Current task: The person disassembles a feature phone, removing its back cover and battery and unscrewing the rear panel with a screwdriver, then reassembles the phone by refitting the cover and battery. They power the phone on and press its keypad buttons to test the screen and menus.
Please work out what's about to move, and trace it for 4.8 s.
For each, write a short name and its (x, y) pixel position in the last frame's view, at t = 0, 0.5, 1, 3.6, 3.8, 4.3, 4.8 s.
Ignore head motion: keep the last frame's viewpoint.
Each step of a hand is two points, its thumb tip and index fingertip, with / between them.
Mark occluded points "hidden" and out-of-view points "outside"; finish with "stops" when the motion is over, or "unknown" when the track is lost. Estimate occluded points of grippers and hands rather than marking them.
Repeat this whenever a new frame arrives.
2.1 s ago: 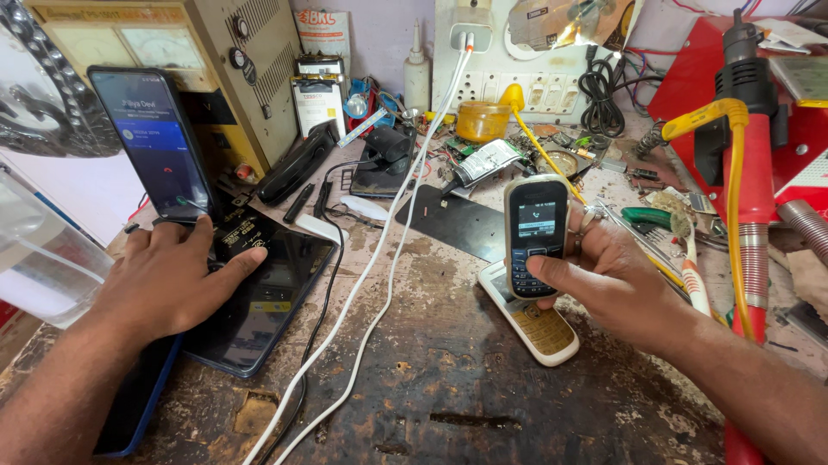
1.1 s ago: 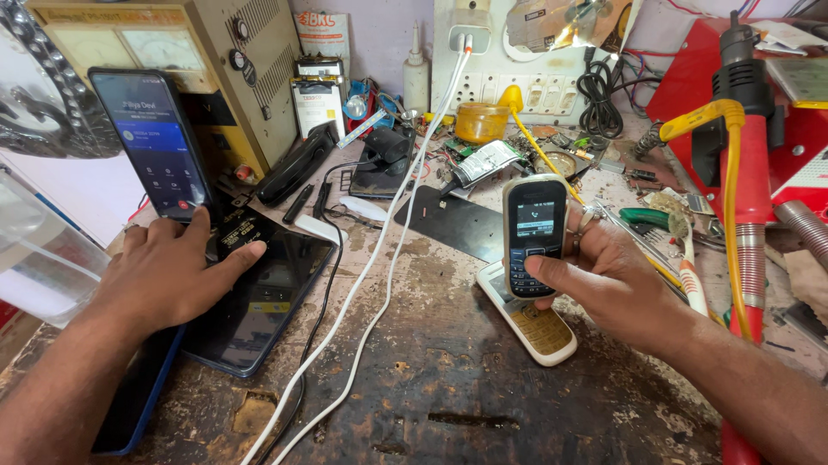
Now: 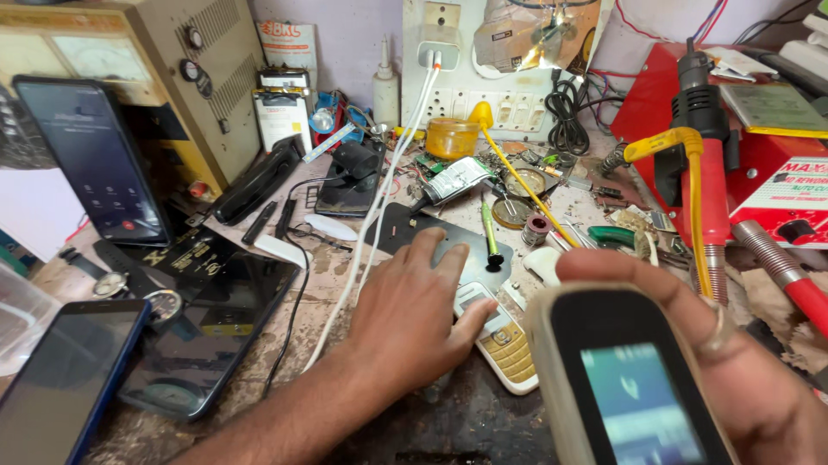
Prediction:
black feature phone with pale rim: (647, 420) (617, 390) (504, 294) hidden (538, 236) (546, 402) (492, 238)
left hand: (490, 309)/(456, 245) (487, 311)/(457, 256) (474, 246)/(510, 271) (471, 250)/(480, 237) (461, 242)/(477, 227) (405, 200)/(448, 210) (442, 227)/(475, 223)
right hand: (650, 408)/(591, 280) (589, 412)/(564, 300) (525, 326)/(527, 232) unknown

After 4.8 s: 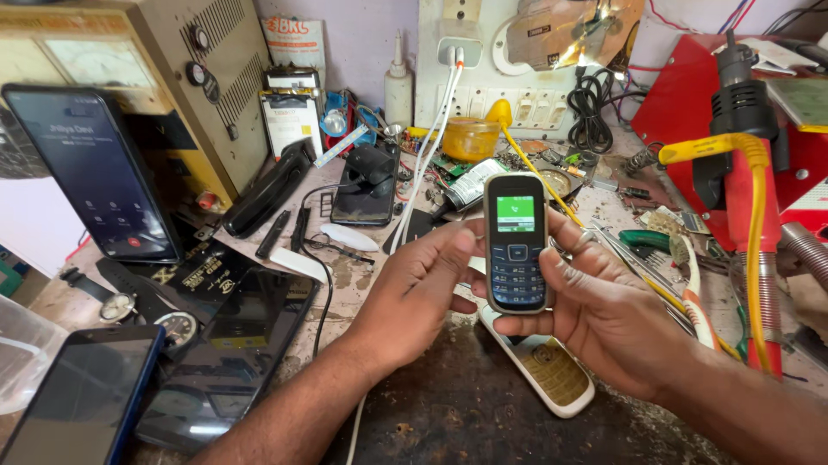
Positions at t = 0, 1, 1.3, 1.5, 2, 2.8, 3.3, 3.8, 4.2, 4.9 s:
left hand: (464, 234)/(494, 228) (499, 270)/(506, 230) (499, 269)/(506, 230) (498, 269)/(505, 228) (495, 266)/(502, 229) (496, 264)/(503, 230) (493, 280)/(510, 233) (496, 282)/(513, 232) (493, 281)/(496, 205) (487, 288)/(518, 213)
right hand: (544, 246)/(506, 203) (550, 269)/(516, 230) (546, 268)/(513, 232) (543, 272)/(511, 233) (541, 274)/(511, 233) (542, 272)/(511, 233) (540, 275)/(518, 220) (537, 279)/(515, 217) (535, 282)/(512, 223) (533, 283)/(506, 227)

